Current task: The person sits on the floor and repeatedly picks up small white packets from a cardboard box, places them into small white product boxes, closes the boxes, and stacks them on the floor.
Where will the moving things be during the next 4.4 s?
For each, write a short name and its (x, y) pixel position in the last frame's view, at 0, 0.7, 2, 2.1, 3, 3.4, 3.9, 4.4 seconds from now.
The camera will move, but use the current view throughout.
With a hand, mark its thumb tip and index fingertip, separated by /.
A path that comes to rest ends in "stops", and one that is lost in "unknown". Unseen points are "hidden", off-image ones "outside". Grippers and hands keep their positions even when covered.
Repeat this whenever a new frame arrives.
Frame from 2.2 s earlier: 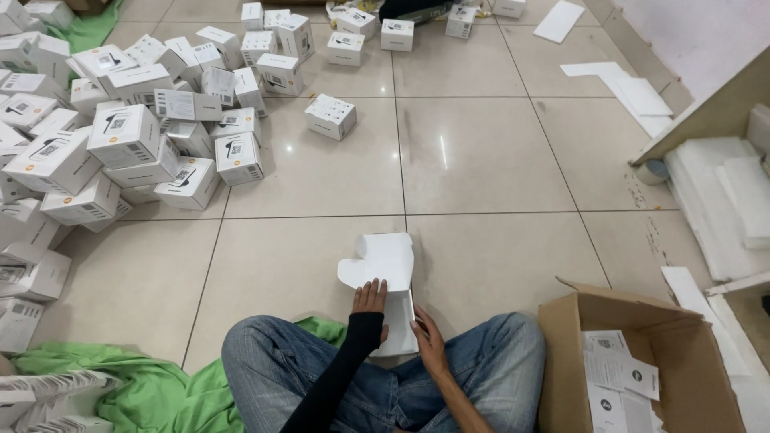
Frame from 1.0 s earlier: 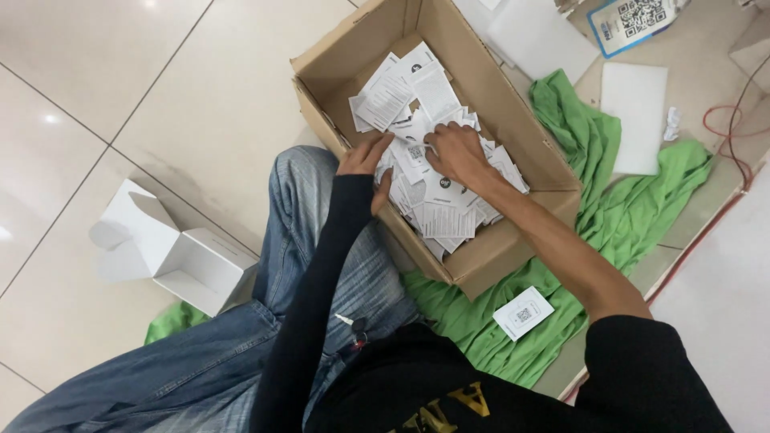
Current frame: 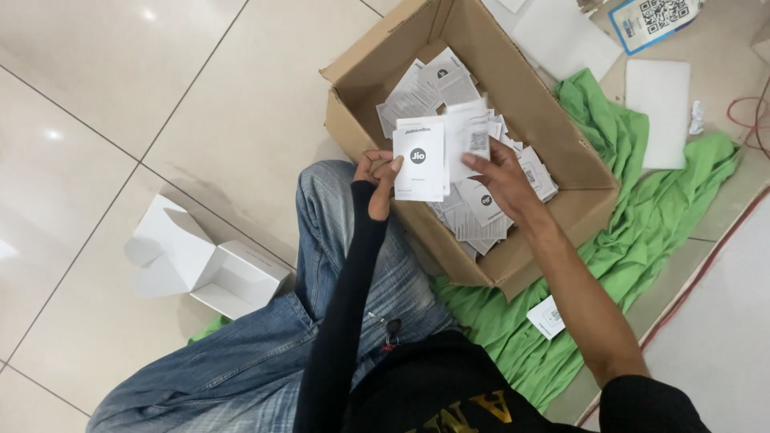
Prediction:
white product box: (214, 265) (214, 265) (216, 257) (209, 264) (222, 248) stops
white Jio leaflet: (419, 159) (331, 204) (253, 249) (243, 259) (239, 281) (239, 281) (239, 281) hidden
white leaflet with QR code: (467, 142) (460, 173) hidden hidden hidden hidden hidden hidden
white slotted cardboard insert: hidden hidden hidden hidden outside outside outside (195, 305)
left hand: (397, 163)/(391, 157) (318, 200)/(319, 187) (246, 249)/(207, 254) (237, 265)/(191, 277) outside outside outside (189, 293)/(179, 279)
right hand: (466, 156)/(456, 144) (418, 137)/(413, 118) (244, 262)/(231, 240) (234, 270)/(221, 247) outside outside outside (199, 267)/(184, 257)

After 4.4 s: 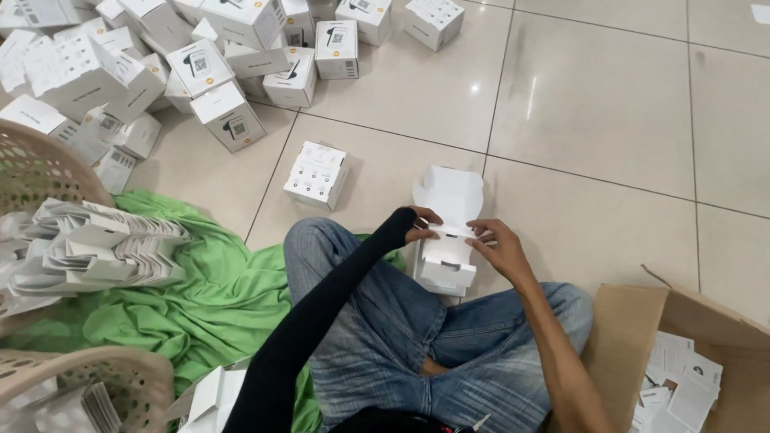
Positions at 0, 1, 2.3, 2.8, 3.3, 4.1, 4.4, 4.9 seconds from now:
white slotted cardboard insert: (446, 255) hidden (453, 218) (453, 218) (453, 218) hidden hidden hidden
white folded cardboard cover insert: hidden hidden (445, 273) (450, 252) (446, 248) (437, 241) (445, 254) (445, 254)
left hand: (437, 237)/(440, 224) (361, 266)/(363, 255) (425, 279)/(427, 235) (429, 256)/(428, 220) (428, 257)/(424, 219) (423, 249)/(408, 200) (441, 211)/(421, 192) (430, 238)/(435, 196)
right hand: (469, 241)/(469, 225) (382, 247)/(375, 239) (480, 291)/(477, 245) (472, 263)/(475, 222) (467, 261)/(467, 223) (453, 251)/(470, 213) (458, 219)/(479, 202) (475, 234)/(479, 207)

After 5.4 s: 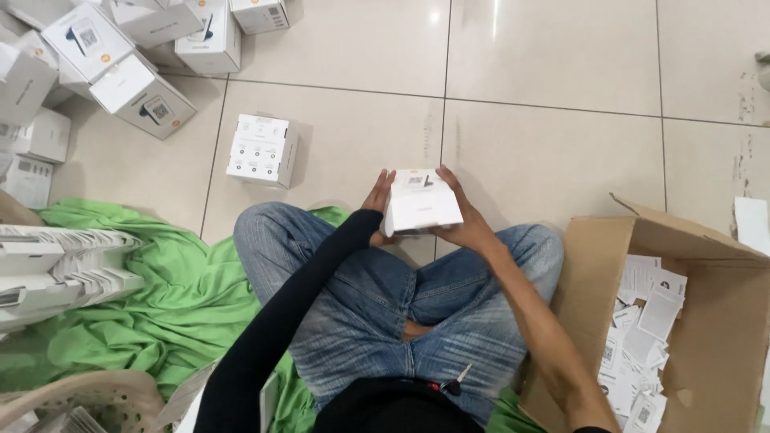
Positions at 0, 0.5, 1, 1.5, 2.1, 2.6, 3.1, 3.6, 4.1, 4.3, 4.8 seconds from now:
white product box: (421, 204) (426, 217) (425, 218) (427, 221) (429, 216) (440, 77) hidden hidden hidden hidden hidden
white product box: (262, 150) (262, 150) (262, 150) (262, 150) (262, 150) (262, 150) (258, 129) (408, 191) (420, 215) (420, 211) (418, 194)
left hand: (401, 234)/(390, 166) (385, 220)/(410, 176) (408, 243)/(403, 211) (408, 248)/(397, 208) (404, 246)/(397, 206) (408, 216)/(402, 158) (295, 160)/(246, 111) (376, 159)/(386, 171) (387, 177)/(380, 166) (366, 169)/(373, 167) (400, 219)/(389, 192)
right hand: (431, 222)/(443, 170) (463, 220)/(456, 179) (445, 240)/(455, 204) (446, 246)/(459, 209) (446, 253)/(453, 227) (415, 215)/(430, 172) (354, 227)/(344, 194) (422, 207)/(426, 203) (426, 250)/(432, 246) (413, 224)/(429, 192) (431, 227)/(433, 194)

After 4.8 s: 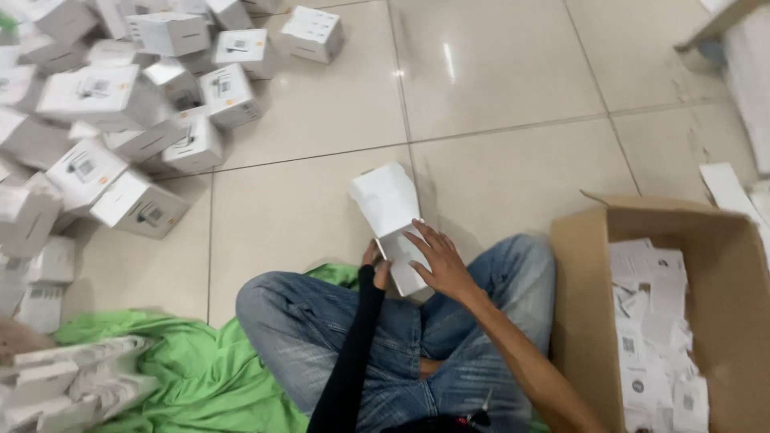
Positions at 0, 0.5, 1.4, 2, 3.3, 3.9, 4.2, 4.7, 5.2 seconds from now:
white Jio leaflet: hidden hidden (650, 271) (664, 295) (405, 270) (383, 258) stops
white slotted cardboard insert: hidden hidden hidden hidden hidden hidden hidden outside (315, 373)
left hand: (388, 262)/(372, 240) (466, 263)/(454, 229) (655, 261)/(650, 256) (674, 287)/(663, 288) (410, 254)/(408, 251) outside/(83, 424) (116, 432)/(71, 431) outside (305, 352)/(300, 317)
right hand: (413, 263)/(407, 231) (665, 354)/(682, 336) (640, 347)/(651, 335) (717, 346)/(718, 324) (414, 280)/(417, 256) outside outside (178, 411)/(145, 391) (334, 356)/(322, 302)

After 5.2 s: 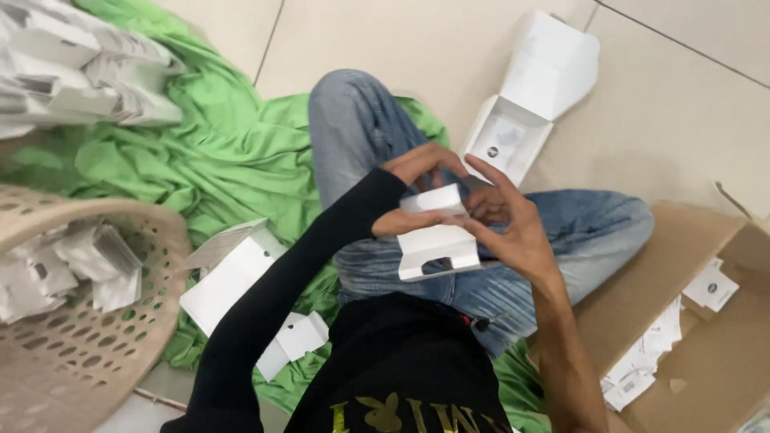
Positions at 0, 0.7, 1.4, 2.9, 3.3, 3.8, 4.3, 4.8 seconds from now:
white product box: (523, 114) (523, 114) (523, 114) (523, 114) (523, 114) (524, 116) (523, 129) (543, 143)
white slotted cardboard insert: (436, 235) (523, 149) (515, 137) (515, 137) (515, 137) hidden hidden hidden
white folded cardboard cover insert: (232, 284) (232, 284) (232, 284) (539, 178) (548, 132) (527, 126) (522, 142) hidden
left hand: (454, 216)/(461, 174) (511, 126)/(518, 114) (281, 187)/(276, 173) (491, 187)/(512, 124) (514, 138)/(536, 82) (515, 95)/(497, 56) (534, 88)/(530, 49) (535, 136)/(538, 85)
right hand: (451, 225)/(465, 162) (549, 148)/(566, 133) (304, 242)/(290, 229) (557, 220)/(598, 157) (563, 161)/(591, 112) (566, 122)/(591, 98) (583, 103)/(595, 87) (560, 144)/(597, 118)

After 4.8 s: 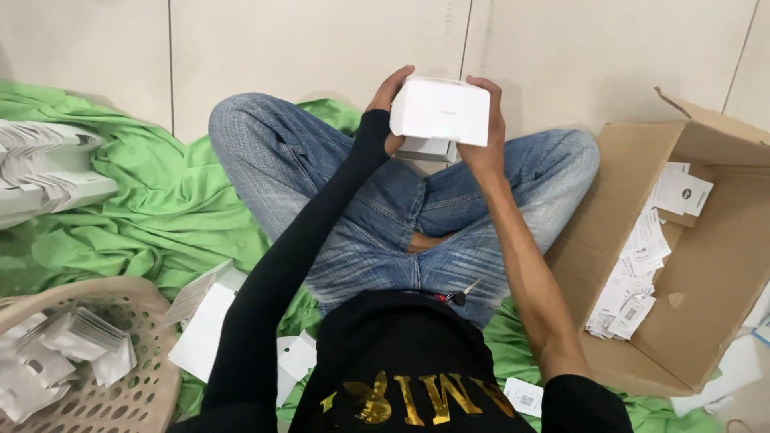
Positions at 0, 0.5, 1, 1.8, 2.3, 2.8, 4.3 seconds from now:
white product box: (439, 117) (431, 132) (430, 135) (433, 99) (436, 92) outside hidden
left hand: (421, 116)/(405, 64) (407, 141)/(404, 76) (421, 131)/(404, 76) (405, 122)/(383, 81) (398, 130)/(393, 103) (422, 125)/(419, 58) (271, 16)/outside
right hand: (449, 116)/(471, 80) (438, 144)/(456, 94) (433, 148)/(459, 92) (462, 131)/(479, 95) (452, 146)/(472, 105) (434, 114)/(447, 54) (352, 98)/(357, 67)

